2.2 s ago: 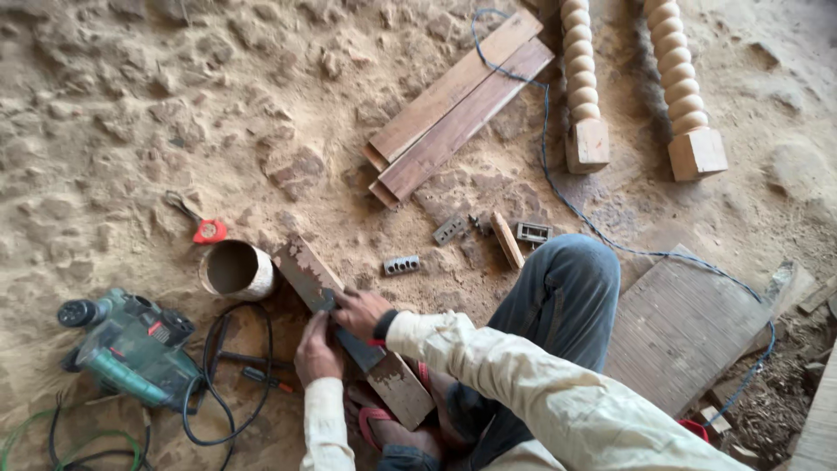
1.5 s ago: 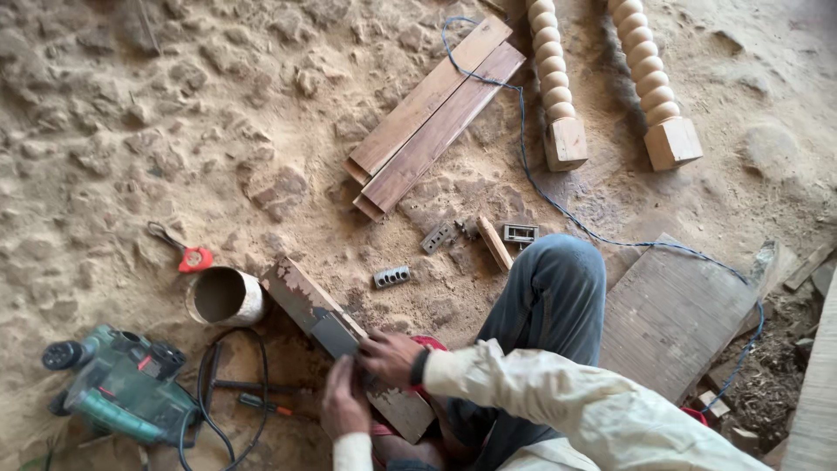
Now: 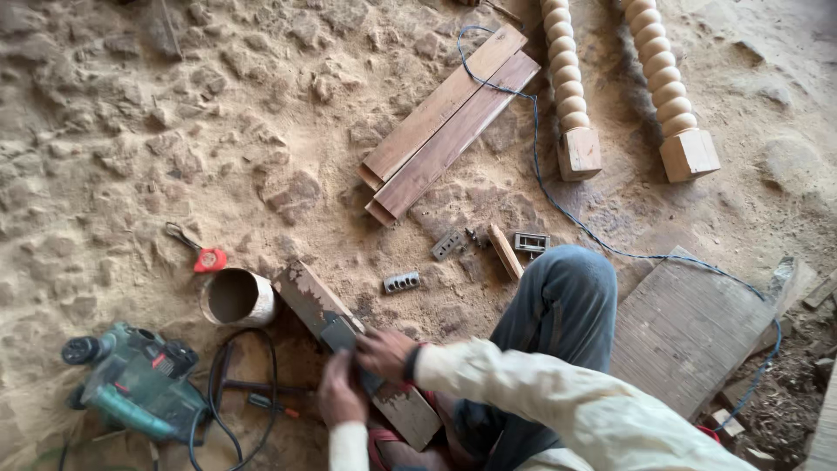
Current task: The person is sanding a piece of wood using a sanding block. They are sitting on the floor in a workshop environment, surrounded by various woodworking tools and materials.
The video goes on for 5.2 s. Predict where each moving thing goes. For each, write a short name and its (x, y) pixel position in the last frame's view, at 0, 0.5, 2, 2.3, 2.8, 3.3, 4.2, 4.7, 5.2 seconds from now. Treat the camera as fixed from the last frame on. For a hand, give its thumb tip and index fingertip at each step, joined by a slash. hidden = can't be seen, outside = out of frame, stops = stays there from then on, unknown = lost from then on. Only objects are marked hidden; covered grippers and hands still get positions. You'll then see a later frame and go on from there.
small flat metal blade: (354, 352) (348, 340) (354, 326) (350, 322) (342, 340) (359, 362) (365, 374) (353, 368) (352, 367)
left hand: (344, 364)/(343, 346) (341, 357)/(341, 343) (347, 354)/(349, 334) (344, 342)/(339, 330) (339, 364)/(337, 343) (349, 382)/(345, 361) (361, 385)/(357, 365) (340, 376)/(339, 359) (339, 374)/(338, 358)
right hand: (362, 360)/(362, 353) (360, 359)/(361, 349) (372, 341)/(360, 335) (362, 331)/(352, 325) (360, 359)/(352, 347) (369, 384)/(360, 364) (377, 387)/(364, 370) (366, 377)/(349, 359) (361, 365)/(347, 358)

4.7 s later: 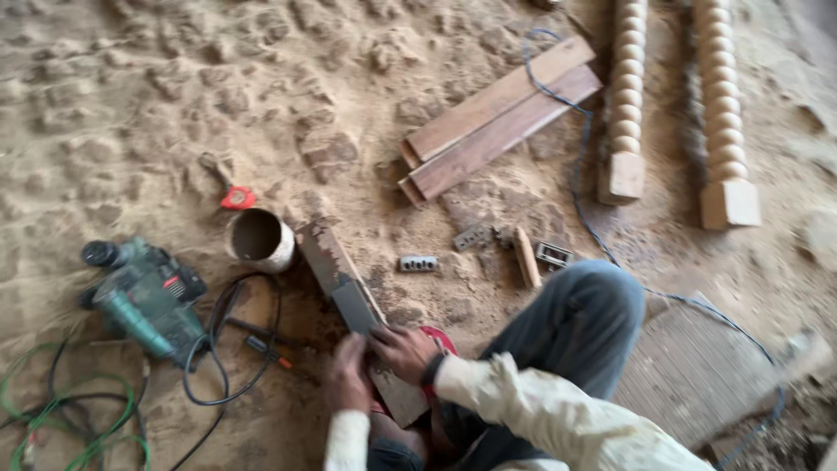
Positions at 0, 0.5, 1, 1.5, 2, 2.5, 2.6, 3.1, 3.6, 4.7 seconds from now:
left hand: (355, 345)/(357, 328) (354, 343)/(356, 327) (361, 365)/(361, 343) (360, 353)/(357, 338) (355, 342)/(352, 327) (352, 334)/(351, 318) (367, 355)/(363, 337) (361, 347)/(364, 338) (363, 342)/(366, 326) (369, 338)/(368, 325)
right hand: (379, 351)/(367, 330) (377, 338)/(366, 329) (382, 357)/(367, 339) (380, 342)/(363, 333) (378, 333)/(355, 321) (376, 332)/(358, 316) (382, 350)/(368, 333) (381, 355)/(369, 336) (379, 343)/(369, 330) (384, 339)/(375, 323)

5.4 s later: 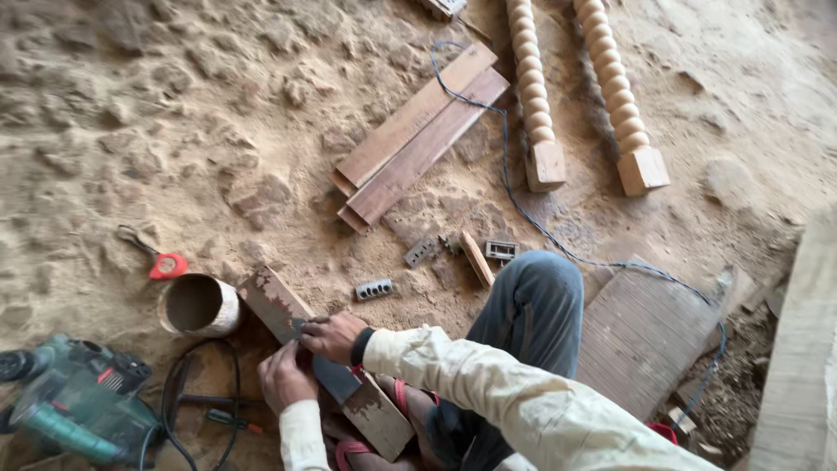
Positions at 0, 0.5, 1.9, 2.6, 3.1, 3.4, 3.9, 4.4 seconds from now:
small flat metal blade: (301, 335) (302, 334) (350, 362) (301, 327) (299, 335) (334, 373) (344, 361) (344, 360)
left hand: (299, 360)/(298, 342) (298, 359)/(300, 340) (335, 371)/(337, 352) (303, 348)/(300, 330) (297, 351)/(296, 333) (327, 387)/(326, 366) (330, 369)/(330, 350) (337, 373)/(337, 354)
right hand: (314, 341)/(302, 335) (317, 336)/(306, 332) (362, 361)/(348, 348) (321, 331)/(309, 322) (318, 336)/(305, 327) (345, 368)/(331, 363) (355, 358)/(337, 351) (353, 363)/(340, 353)

